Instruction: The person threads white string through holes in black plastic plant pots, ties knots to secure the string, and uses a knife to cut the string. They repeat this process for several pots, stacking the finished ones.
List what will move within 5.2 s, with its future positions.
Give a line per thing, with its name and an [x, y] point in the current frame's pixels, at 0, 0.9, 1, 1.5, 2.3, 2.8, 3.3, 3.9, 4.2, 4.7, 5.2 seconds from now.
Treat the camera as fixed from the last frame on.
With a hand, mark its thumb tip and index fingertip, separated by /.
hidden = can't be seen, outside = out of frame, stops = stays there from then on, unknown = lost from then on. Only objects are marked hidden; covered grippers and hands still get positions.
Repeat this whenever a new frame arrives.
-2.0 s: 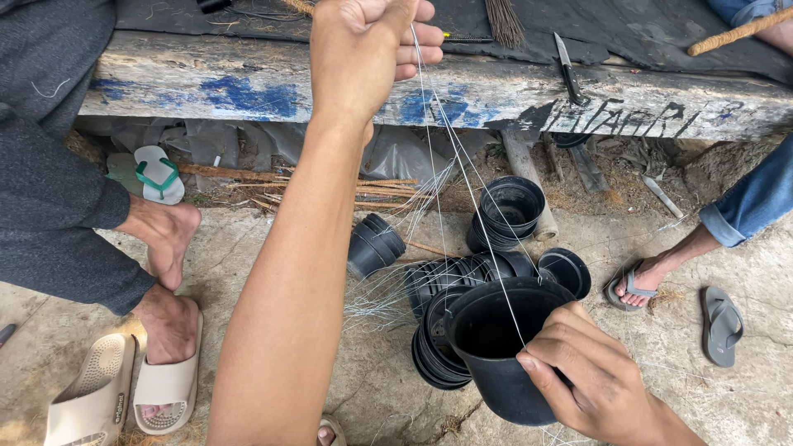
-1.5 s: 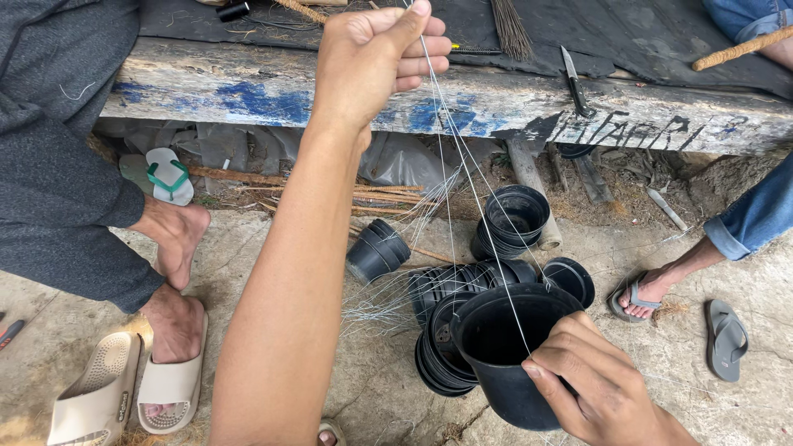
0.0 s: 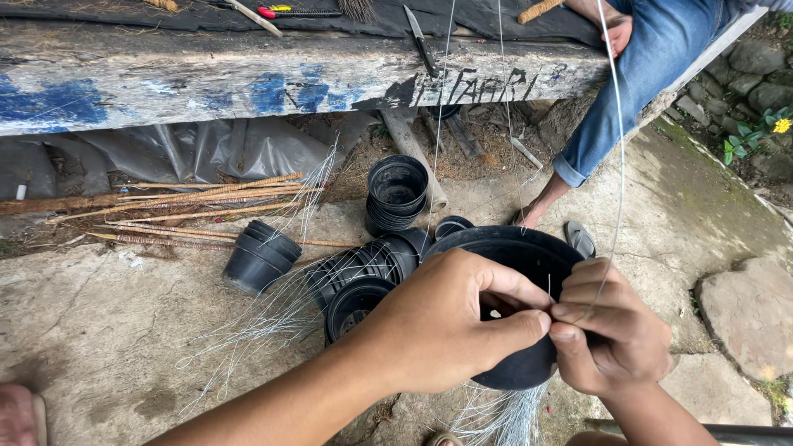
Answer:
black plastic plant pot: [508, 305] [507, 310] [505, 311] [499, 316] [493, 319] [503, 323] [489, 337] [490, 338] [486, 324] [493, 325] [491, 317]
white wire hanger strings: [618, 124] [530, 145] [529, 147] [509, 143] [500, 142] [502, 141] [511, 156] [508, 125] [503, 87] [505, 129] [513, 121]
left hand: [541, 326]/[550, 315] [540, 320]/[534, 319] [538, 325]/[531, 321] [531, 317]/[523, 324] [513, 316]/[508, 324] [516, 299]/[514, 306] [525, 318]/[520, 324] [524, 328]/[511, 337] [536, 328]/[525, 325] [530, 319]/[519, 336] [539, 345]/[530, 334]
right hand: [555, 318]/[577, 305] [550, 308]/[553, 299] [550, 312]/[551, 301] [539, 294]/[539, 296] [520, 292]/[522, 298] [530, 282]/[531, 291] [538, 287]/[534, 294] [542, 285]/[534, 293] [540, 271]/[538, 281] [538, 282]/[537, 289] [536, 282]/[542, 290]

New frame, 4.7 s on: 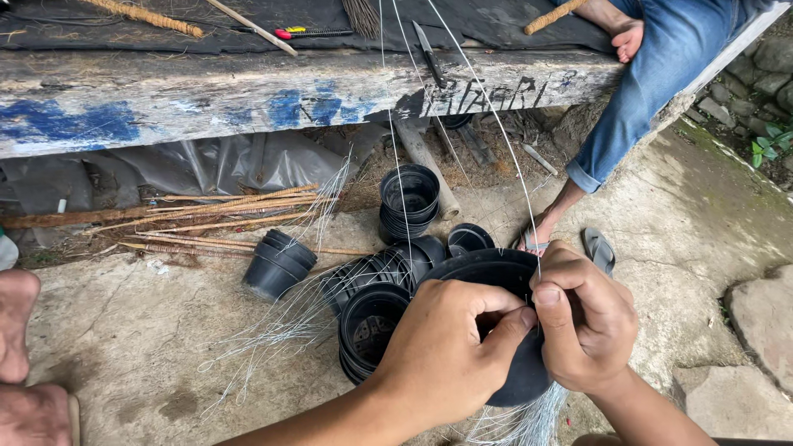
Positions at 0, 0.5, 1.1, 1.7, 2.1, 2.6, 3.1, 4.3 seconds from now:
black plastic plant pot: [496, 325] [493, 316] [490, 320] [498, 330] [495, 312] [498, 314] [488, 309] [505, 291]
white wire hanger strings: [503, 134] [510, 126] [542, 128] [514, 145] [527, 139] [491, 109] [488, 96] [626, 127]
left hand: [530, 317]/[521, 335] [539, 342]/[532, 332] [543, 329]/[536, 333] [540, 320]/[536, 321] [532, 320]/[526, 320] [523, 303]/[517, 293] [507, 285]/[496, 276] [523, 273]/[510, 276]
right hand: [540, 282]/[540, 290] [537, 281]/[544, 290] [550, 275]/[550, 283] [542, 270]/[538, 283] [542, 259]/[535, 273] [526, 257]/[519, 255] [509, 257]/[504, 255] [557, 240]/[556, 251]

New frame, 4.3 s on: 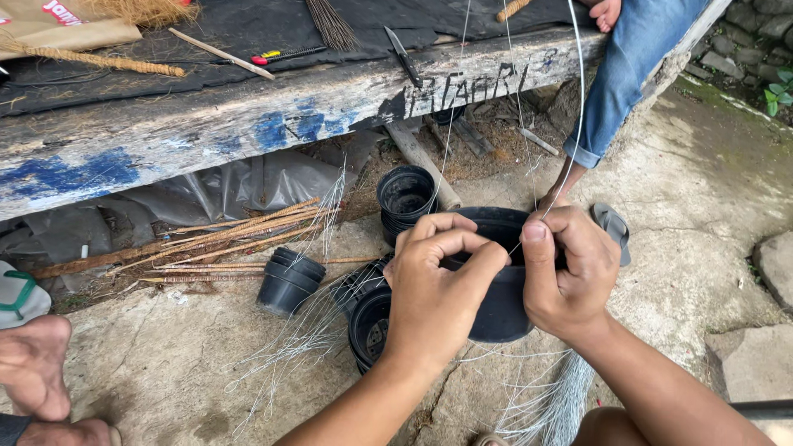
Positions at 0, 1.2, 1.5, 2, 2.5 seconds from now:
black plastic plant pot: [489, 275] [480, 294] [494, 273] [500, 250] [493, 256]
white wire hanger strings: [581, 99] [508, 138] [562, 126] [559, 124] [553, 94]
left hand: [502, 255]/[493, 260] [491, 324]/[504, 313] [509, 287]/[490, 284] [509, 273]/[507, 276] [505, 258]/[487, 256]
right hand: [533, 219]/[536, 230] [512, 259]/[520, 272] [535, 228]/[539, 243] [530, 212]/[533, 225] [524, 199]/[528, 214]

